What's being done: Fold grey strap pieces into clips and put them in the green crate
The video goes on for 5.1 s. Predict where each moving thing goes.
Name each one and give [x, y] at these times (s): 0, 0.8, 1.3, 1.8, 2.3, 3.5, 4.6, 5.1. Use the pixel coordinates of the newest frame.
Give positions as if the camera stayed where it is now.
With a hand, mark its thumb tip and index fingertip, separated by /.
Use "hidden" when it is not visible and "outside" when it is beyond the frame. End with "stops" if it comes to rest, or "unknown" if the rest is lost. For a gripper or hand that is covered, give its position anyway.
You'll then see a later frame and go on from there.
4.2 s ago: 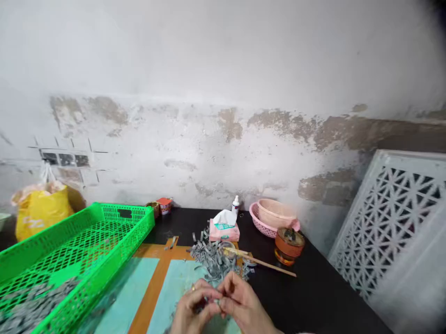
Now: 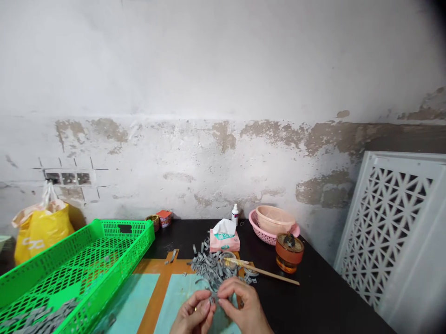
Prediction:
grey strap piece: [213, 298] [214, 299] [214, 306] [221, 305] [220, 319] [222, 321] [217, 304] [217, 313]
right hand: [222, 301]/[221, 304] [219, 305]/[217, 308] [219, 307]/[218, 307] [222, 315]/[217, 307] [227, 327]/[224, 326] [224, 330]/[226, 320] [220, 313]/[220, 301] [219, 316]/[223, 311]

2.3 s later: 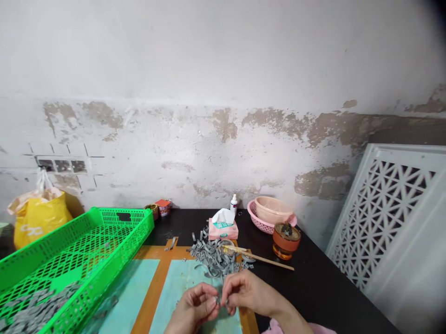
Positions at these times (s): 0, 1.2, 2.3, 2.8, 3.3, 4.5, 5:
grey strap piece: [219, 301] [221, 302] [215, 287] [216, 296] [215, 292] stops
left hand: [221, 300]/[217, 298] [224, 297]/[221, 300] [214, 291]/[215, 288] [222, 300]/[221, 292] [222, 294]/[221, 288] [223, 295]/[223, 291] [220, 293]/[222, 289]
right hand: [225, 308]/[222, 307] [222, 311]/[224, 301] [218, 296]/[218, 285] [218, 298]/[221, 293] [216, 295]/[220, 290] [222, 298]/[225, 284] [221, 296]/[225, 285]

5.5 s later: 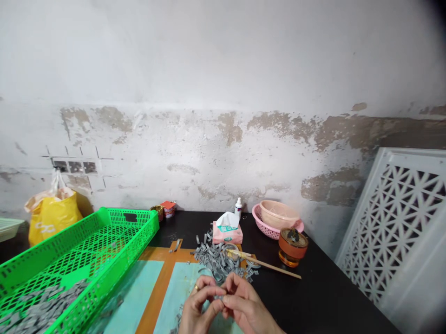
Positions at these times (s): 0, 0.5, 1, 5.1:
right hand: [224, 301]/[231, 294] [224, 305]/[231, 292] [223, 307]/[231, 292] outside

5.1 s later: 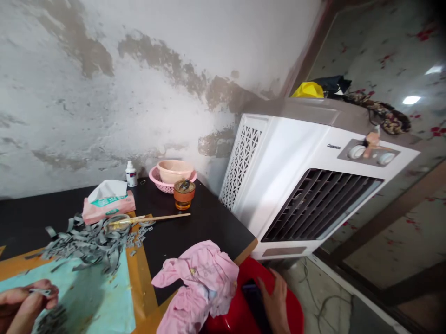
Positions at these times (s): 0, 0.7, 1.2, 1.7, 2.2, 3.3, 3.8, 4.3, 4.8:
grey strap piece: hidden [34, 302] [64, 303] [92, 304] [118, 306] outside hidden hidden hidden
grey strap piece: hidden hidden hidden hidden hidden hidden [109, 277] [100, 276] [82, 290]
black smartphone: [254, 299] [254, 300] [254, 301] [259, 314] [259, 314] hidden hidden hidden hidden

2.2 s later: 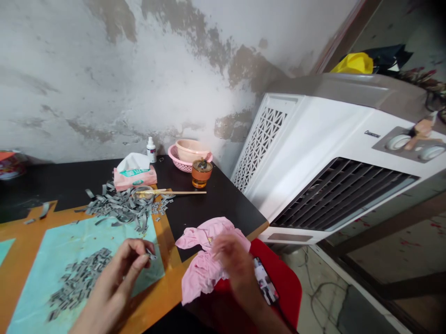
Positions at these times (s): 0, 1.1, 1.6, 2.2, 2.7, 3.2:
grey strap piece: [151, 255] [103, 307] hidden hidden hidden hidden
grey strap piece: hidden hidden [136, 235] [129, 233] [118, 241] [104, 250]
right hand: [225, 250]/[222, 240] [98, 315]/[98, 320] [147, 232]/[133, 236] [132, 226]/[130, 229] [114, 241]/[116, 239] [103, 256]/[102, 241]

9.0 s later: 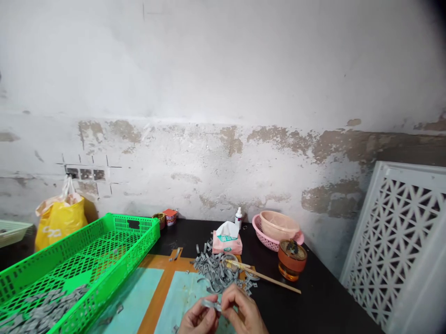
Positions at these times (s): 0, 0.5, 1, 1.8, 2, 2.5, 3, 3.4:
grey strap piece: [213, 305] [219, 310] [221, 316] [220, 317] [221, 316] [219, 318] [222, 315] [220, 312]
right hand: [222, 310]/[222, 315] [218, 318]/[219, 316] [224, 318]/[223, 314] [221, 325]/[226, 312] [222, 324]/[226, 310] [221, 326]/[226, 307] [226, 320]/[229, 302] [230, 317]/[233, 303]

